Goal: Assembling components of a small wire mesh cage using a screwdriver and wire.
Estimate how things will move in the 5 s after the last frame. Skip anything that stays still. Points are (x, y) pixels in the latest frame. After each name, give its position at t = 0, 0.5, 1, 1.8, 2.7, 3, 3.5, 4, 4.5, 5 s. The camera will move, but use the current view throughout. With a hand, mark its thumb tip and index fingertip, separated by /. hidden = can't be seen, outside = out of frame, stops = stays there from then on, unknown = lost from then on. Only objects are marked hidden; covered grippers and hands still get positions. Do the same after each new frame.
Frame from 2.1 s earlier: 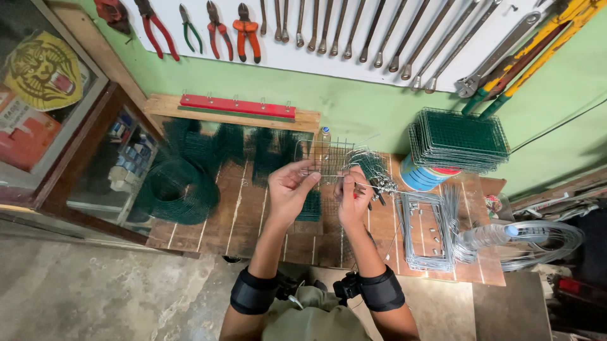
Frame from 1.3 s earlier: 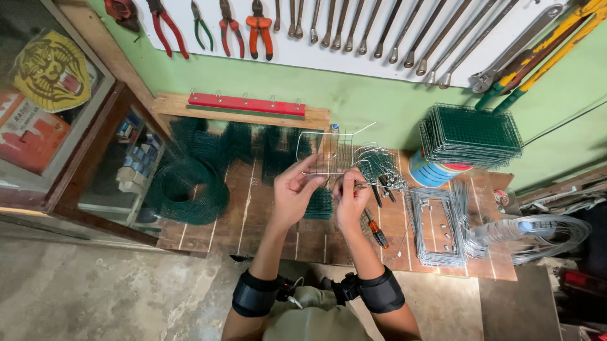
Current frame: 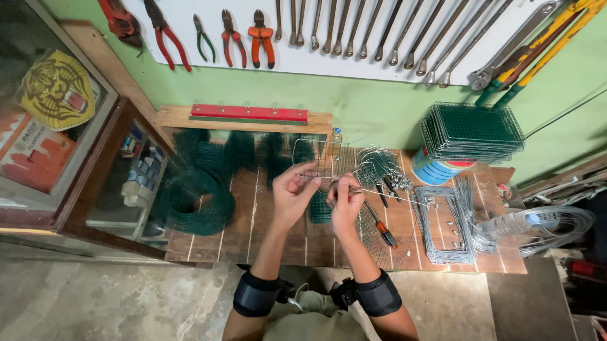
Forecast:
small wire mesh panel with bent wire frame: (322, 158) (319, 158) (324, 157) (313, 159) (303, 163) (302, 161) (300, 161) (301, 162) (311, 167) (307, 163)
small red-handled pliers: (352, 192) (349, 191) (355, 189) (346, 191) (327, 197) (327, 188) (332, 192) (333, 192) (341, 189) (340, 192)
left hand: (318, 180)/(315, 162) (315, 178)/(314, 164) (316, 176)/(317, 159) (323, 186)/(325, 159) (307, 178)/(308, 165) (305, 180)/(308, 162) (308, 180)/(307, 162) (311, 181)/(314, 168) (319, 185)/(322, 168) (317, 178)/(315, 165)
right hand: (344, 178)/(335, 187) (341, 179)/(335, 187) (348, 176)/(338, 180) (337, 177)/(328, 185) (318, 183)/(315, 188) (316, 184)/(319, 177) (317, 184)/(316, 172) (320, 181)/(323, 181) (330, 179)/(333, 181) (326, 179)/(324, 184)

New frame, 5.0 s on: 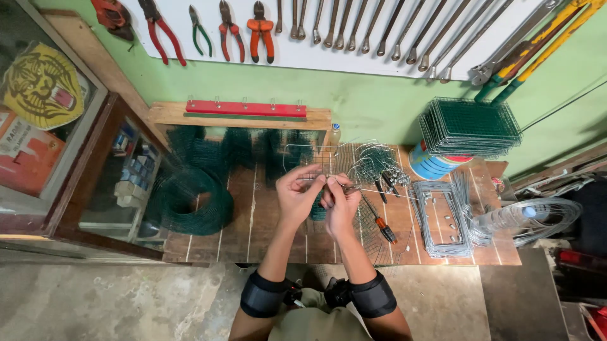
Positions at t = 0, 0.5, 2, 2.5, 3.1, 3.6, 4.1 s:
small wire mesh panel with bent wire frame: (312, 162) (316, 159) (326, 176) (325, 169) (333, 163) (333, 161) (339, 164)
small red-handled pliers: (345, 191) (349, 189) (359, 175) (350, 186) (362, 178) (365, 164) (367, 166)
left hand: (322, 178)/(320, 165) (325, 176)/(324, 160) (307, 183)/(310, 166) (308, 174)/(298, 151) (314, 178)/(310, 161) (318, 178)/(314, 163) (321, 177)/(318, 164)
right hand: (332, 179)/(330, 183) (339, 176)/(333, 176) (350, 164)/(346, 168) (337, 179)/(332, 174) (364, 160)/(352, 160) (357, 150)/(355, 157) (362, 149)/(360, 155)

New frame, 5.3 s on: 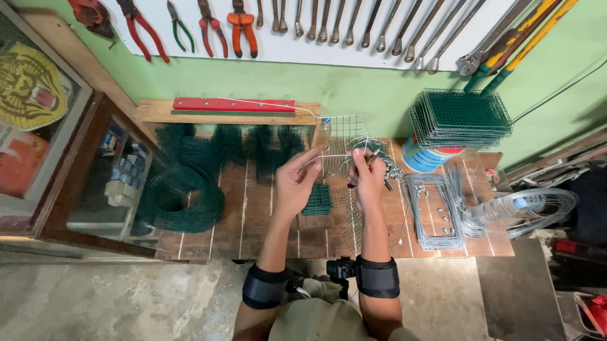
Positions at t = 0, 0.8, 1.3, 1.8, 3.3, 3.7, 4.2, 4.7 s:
small wire mesh panel with bent wire frame: (342, 137) (357, 145) (359, 145) (357, 148) (355, 146) (353, 148) (358, 168) (362, 154)
small red-handled pliers: (365, 165) (377, 172) (380, 175) (381, 179) (357, 192) (357, 193) (360, 195) (378, 174)
left hand: (318, 165)/(319, 148) (333, 170)/(330, 153) (348, 172)/(343, 153) (350, 166)/(347, 161) (352, 170)/(343, 151) (351, 172)/(344, 155) (350, 178)/(354, 175) (355, 181)/(347, 156)
right hand: (357, 151)/(352, 157) (366, 161)/(366, 169) (370, 162)/(371, 171) (368, 165)/(365, 173) (361, 174)/(350, 188) (360, 173)/(354, 193) (361, 173)/(360, 196) (361, 180)/(364, 169)

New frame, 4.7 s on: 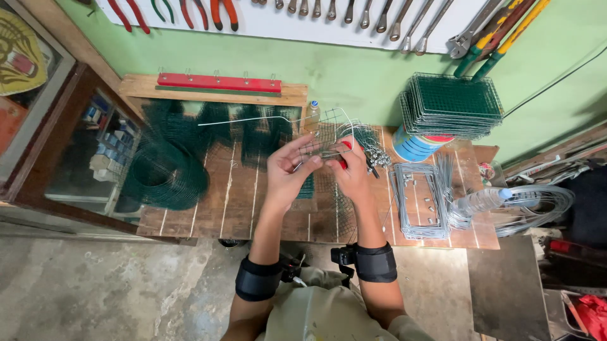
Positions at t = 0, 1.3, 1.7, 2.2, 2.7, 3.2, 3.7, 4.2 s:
small wire mesh panel with bent wire frame: (327, 133) (325, 132) (335, 139) (335, 137) (330, 131) (343, 135) (340, 138) (338, 141)
small red-handled pliers: (343, 154) hidden (354, 150) (352, 152) (354, 162) (360, 162) (352, 168) (354, 172)
left hand: (318, 160)/(311, 134) (320, 155)/(314, 138) (323, 162)/(321, 140) (325, 161)/(322, 145) (323, 159)/(319, 137) (329, 165)/(329, 145) (327, 164)/(328, 148) (322, 159)/(312, 153)
right hand: (325, 160)/(331, 149) (328, 159)/(329, 172) (332, 172)/(341, 148) (333, 161)/(348, 152) (337, 159)/(347, 148) (350, 155)/(352, 156) (346, 157)/(348, 155) (341, 161)/(346, 163)

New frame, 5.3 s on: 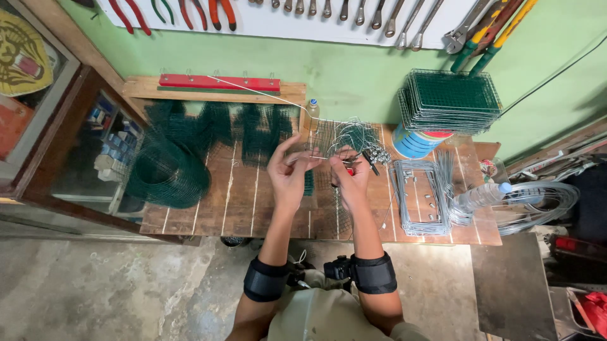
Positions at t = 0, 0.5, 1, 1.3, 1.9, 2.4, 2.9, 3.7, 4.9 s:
small wire mesh panel with bent wire frame: (331, 139) (330, 141) (332, 149) (332, 148) (331, 147) (339, 132) (342, 131) (340, 134) (337, 138)
left hand: (304, 156)/(297, 136) (310, 156)/(300, 137) (301, 139)/(302, 126) (300, 140)/(303, 130) (300, 142)/(301, 131) (309, 149)/(304, 131) (330, 160)/(330, 143) (322, 158)/(321, 146) (317, 160)/(313, 149)
right hand: (333, 160)/(340, 158) (332, 162)/(340, 161) (333, 167)/(341, 165) (330, 166)/(337, 165) (329, 165)/(335, 166) (344, 151)/(347, 154) (347, 150)/(348, 152) (340, 164)/(345, 150) (341, 155)/(341, 157)

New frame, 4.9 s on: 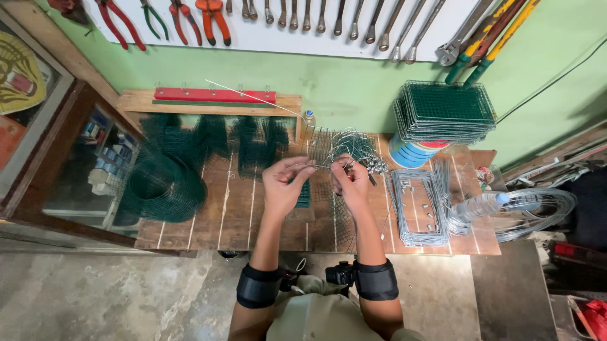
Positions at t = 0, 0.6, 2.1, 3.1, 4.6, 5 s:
small wire mesh panel with bent wire frame: (330, 148) (324, 149) (320, 146) (292, 132) (264, 134) (260, 132)
small red-handled pliers: (348, 171) (342, 174) (344, 173) (311, 163) (282, 162) (279, 158)
left hand: (310, 170)/(307, 159) (306, 162)/(285, 148) (314, 172)/(317, 165) (283, 151)/(258, 133) (260, 158)/(247, 146) (256, 153)/(243, 138)
right hand: (334, 165)/(335, 167) (326, 169)/(327, 174) (336, 158)/(337, 169) (296, 157)/(298, 163) (266, 153)/(268, 163) (264, 150)/(263, 160)

